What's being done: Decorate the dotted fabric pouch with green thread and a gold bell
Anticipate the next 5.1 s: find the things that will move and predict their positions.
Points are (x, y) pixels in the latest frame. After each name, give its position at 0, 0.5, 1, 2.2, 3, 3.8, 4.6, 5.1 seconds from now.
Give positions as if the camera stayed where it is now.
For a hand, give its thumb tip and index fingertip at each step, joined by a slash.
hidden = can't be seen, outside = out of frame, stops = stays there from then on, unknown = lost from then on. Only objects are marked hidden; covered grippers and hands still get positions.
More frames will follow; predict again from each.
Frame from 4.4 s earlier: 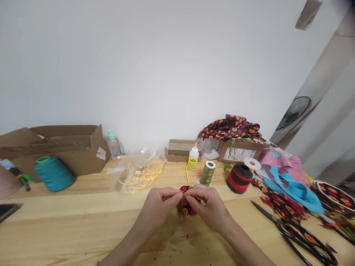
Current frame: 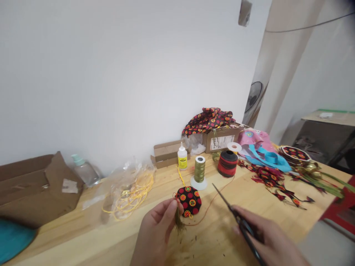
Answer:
black scissors: (242, 224) (256, 197) stops
green thread tassel with red loop: (179, 216) (182, 224) (176, 225) (179, 211) (182, 213) (180, 222) (177, 229) (176, 232)
left hand: (178, 202)/(181, 204) (183, 206)/(185, 214) (182, 203)/(186, 209) (182, 202)/(185, 201) (185, 208)/(189, 204) (184, 205)/(187, 212) stops
right hand: (234, 227)/(224, 211) (212, 199)/(203, 199) (180, 203)/(178, 208) (187, 200)/(181, 203) (186, 203)/(188, 208) stops

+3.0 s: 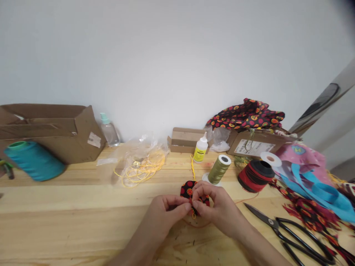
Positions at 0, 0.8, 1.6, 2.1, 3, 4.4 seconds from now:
green thread tassel with red loop: (187, 209) (182, 218) (178, 225) (175, 227) stops
left hand: (192, 206)/(197, 203) (192, 202)/(193, 212) (191, 201)/(192, 213) (191, 201)/(194, 211) (186, 198)/(187, 201) (189, 197)/(192, 200)
right hand: (195, 201)/(195, 207) (193, 202)/(193, 204) (193, 204)/(194, 205) (193, 201)/(194, 205) (192, 204)/(190, 199) (194, 197)/(193, 199)

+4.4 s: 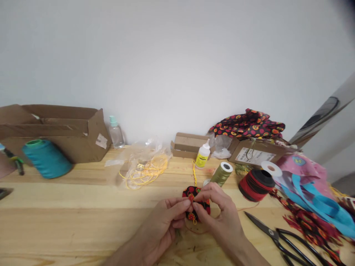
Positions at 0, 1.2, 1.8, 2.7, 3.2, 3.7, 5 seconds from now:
green thread tassel with red loop: (178, 231) (177, 237) (176, 240) (177, 244) (176, 241) (177, 238) (176, 237)
left hand: (192, 202)/(195, 205) (191, 206)/(191, 209) (189, 206)/(190, 207) (191, 210)/(191, 213) (190, 208)/(189, 211) (196, 209)/(196, 219) (194, 207)/(194, 214)
right hand: (197, 202)/(196, 204) (195, 204)/(192, 206) (196, 204)/(191, 205) (195, 205)/(197, 213) (194, 211)/(195, 210) (198, 208)/(199, 213) (195, 206)/(194, 210)

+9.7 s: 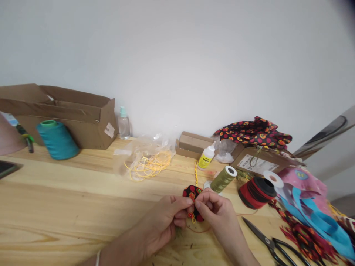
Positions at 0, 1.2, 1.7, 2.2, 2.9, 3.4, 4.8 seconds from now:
green thread tassel with red loop: (179, 230) (179, 228) (179, 228) (178, 229) (179, 227) (178, 224) (183, 217)
left hand: (193, 201)/(191, 210) (196, 199)/(197, 207) (198, 200)/(198, 212) (195, 198)/(196, 209) (196, 198)/(194, 212) (198, 200)/(197, 206) (192, 195)/(190, 208)
right hand: (196, 201)/(194, 210) (198, 201)/(195, 203) (199, 199)/(197, 209) (199, 199)/(195, 203) (201, 200)/(199, 206) (203, 202)/(199, 203) (196, 200)/(194, 209)

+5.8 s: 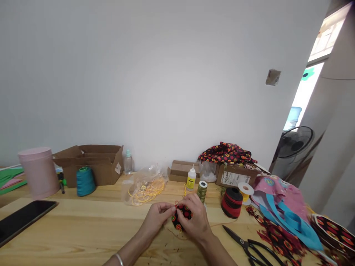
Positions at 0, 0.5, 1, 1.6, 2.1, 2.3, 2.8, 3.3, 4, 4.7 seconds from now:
green thread tassel with red loop: (171, 217) (172, 216) (174, 215) (173, 213) (176, 218) (176, 217) (169, 225) (169, 226) (173, 224) (169, 221)
right hand: (180, 209)/(177, 208) (181, 210)/(178, 211) (179, 208)/(180, 212) (179, 209)/(176, 198) (179, 213)/(177, 208) (178, 214)/(180, 212) (181, 212)/(178, 208) (181, 210)/(179, 211) (180, 211)/(184, 207) (180, 212)/(175, 211)

